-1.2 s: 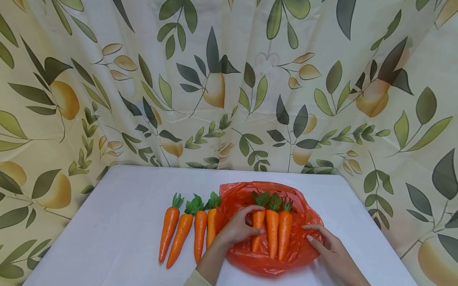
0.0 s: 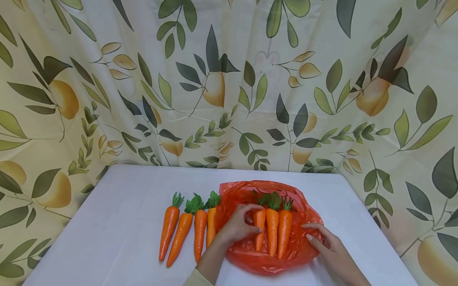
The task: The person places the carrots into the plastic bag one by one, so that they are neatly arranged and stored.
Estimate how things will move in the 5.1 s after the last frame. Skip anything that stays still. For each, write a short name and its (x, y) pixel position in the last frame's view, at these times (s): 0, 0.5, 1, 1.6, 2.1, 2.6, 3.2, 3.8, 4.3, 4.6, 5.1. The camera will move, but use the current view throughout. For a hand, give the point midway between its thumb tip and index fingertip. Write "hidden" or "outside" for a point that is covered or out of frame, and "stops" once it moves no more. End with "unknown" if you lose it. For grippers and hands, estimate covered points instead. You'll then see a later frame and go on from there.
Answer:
left hand: (271, 220) (269, 214) (265, 208) (255, 206) (236, 204) (210, 202) (184, 200) (177, 206) stops

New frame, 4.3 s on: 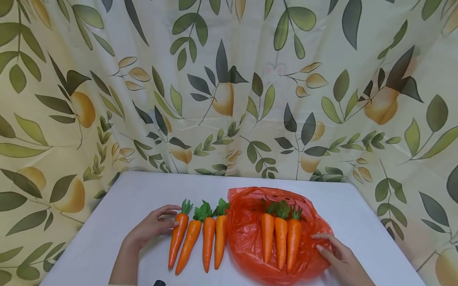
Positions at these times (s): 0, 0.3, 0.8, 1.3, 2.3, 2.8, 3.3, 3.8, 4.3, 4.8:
orange carrot with spiky green stem: (178, 235) (178, 235) (178, 235) (177, 234) (176, 234) (178, 229) (183, 224) (191, 219) (204, 219) (220, 217)
left hand: (189, 216) (189, 215) (187, 214) (194, 220) (194, 220) (193, 214) (198, 209) (207, 203) (219, 200) (235, 198)

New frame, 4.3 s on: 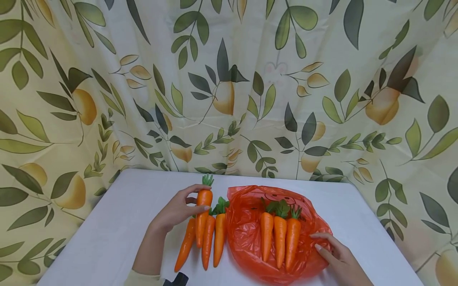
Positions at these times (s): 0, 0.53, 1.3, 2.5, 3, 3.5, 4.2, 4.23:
orange carrot with spiky green stem: (203, 214) (219, 213) (238, 219) (272, 229) (264, 230) (256, 229) (252, 227) (252, 227)
left hand: (219, 198) (234, 197) (256, 203) (287, 214) (280, 215) (272, 217) (267, 216) (267, 216)

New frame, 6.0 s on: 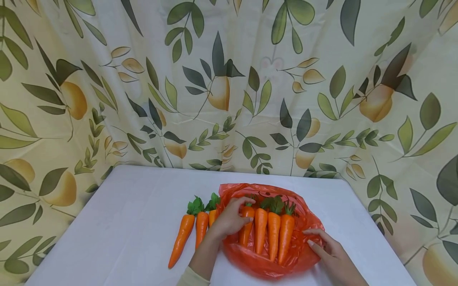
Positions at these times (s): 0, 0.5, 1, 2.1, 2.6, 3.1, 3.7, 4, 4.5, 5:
left hand: (262, 210) (259, 208) (253, 205) (221, 201) (206, 205) (187, 209) (193, 219) (195, 223) (198, 223) (199, 224)

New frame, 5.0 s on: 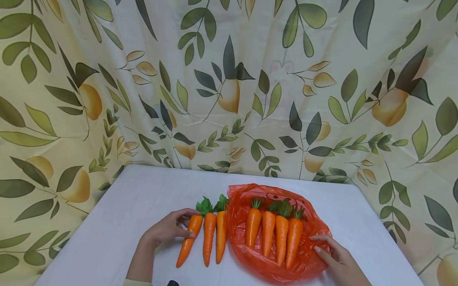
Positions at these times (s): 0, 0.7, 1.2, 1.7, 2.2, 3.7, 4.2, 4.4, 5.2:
light orange carrot with broad leaves: (191, 236) (188, 227) (189, 223) (192, 216) (203, 212) (245, 219) (260, 226) (268, 229) (285, 232)
left hand: (207, 225) (203, 216) (203, 210) (206, 202) (218, 197) (262, 206) (276, 213) (283, 216) (300, 220)

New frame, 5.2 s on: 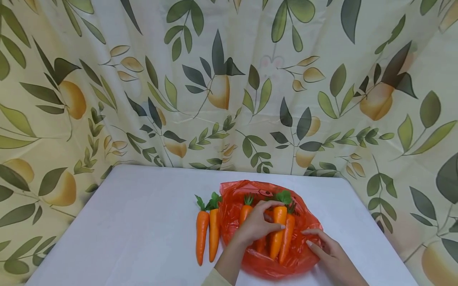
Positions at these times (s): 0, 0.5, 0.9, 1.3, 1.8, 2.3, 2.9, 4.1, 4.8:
left hand: (292, 215) (296, 221) (295, 222) (294, 221) (291, 219) (284, 214) (270, 210) (236, 202) (210, 201)

